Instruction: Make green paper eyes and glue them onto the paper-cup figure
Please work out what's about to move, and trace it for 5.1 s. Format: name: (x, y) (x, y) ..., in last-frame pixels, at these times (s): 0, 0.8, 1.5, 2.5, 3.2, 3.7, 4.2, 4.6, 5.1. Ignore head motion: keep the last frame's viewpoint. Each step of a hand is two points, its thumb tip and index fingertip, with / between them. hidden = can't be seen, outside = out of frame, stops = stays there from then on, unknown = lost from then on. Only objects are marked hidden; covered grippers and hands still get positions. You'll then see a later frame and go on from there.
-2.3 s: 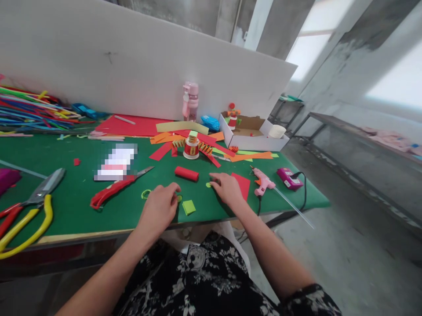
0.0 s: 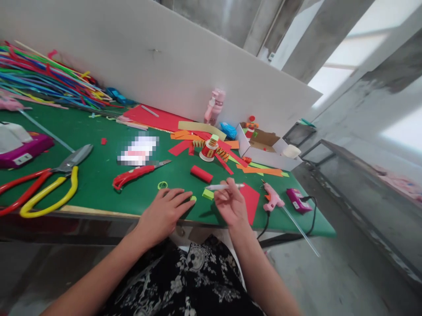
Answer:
white pen: (224, 187) (217, 191) (222, 194) (222, 196) (221, 194) (223, 195) (221, 196) (218, 194) (216, 196)
left hand: (173, 209)/(193, 202) (178, 208)/(193, 204) (174, 211)/(195, 205) (173, 211)/(194, 202) (173, 213)/(194, 204) (189, 216)/(194, 204) stops
right hand: (229, 179)/(231, 189) (206, 181)/(203, 185) (206, 184)/(209, 193) (203, 188)/(208, 193) (203, 187)/(207, 194) (204, 187)/(209, 195) (202, 189)/(207, 197) (199, 189)/(203, 196) (198, 191)/(203, 198)

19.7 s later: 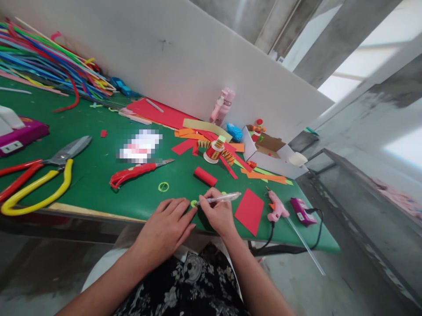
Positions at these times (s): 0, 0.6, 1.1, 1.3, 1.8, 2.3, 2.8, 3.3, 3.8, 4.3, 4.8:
white pen: (218, 198) (240, 206) (238, 216) (232, 221) (212, 231) (226, 198) (224, 200) (219, 200) stops
left hand: (192, 220)/(196, 209) (189, 223)/(196, 214) (188, 213)/(191, 205) (188, 212)/(191, 204) (184, 212)/(190, 204) (189, 217)/(190, 204) (192, 222)/(190, 205) stops
right hand: (201, 195)/(205, 205) (222, 194)/(221, 193) (228, 199)/(220, 198) (219, 204)/(211, 202) (203, 215)/(196, 210) (212, 191)/(210, 192) (206, 193)/(210, 202) (201, 197)/(206, 203) stops

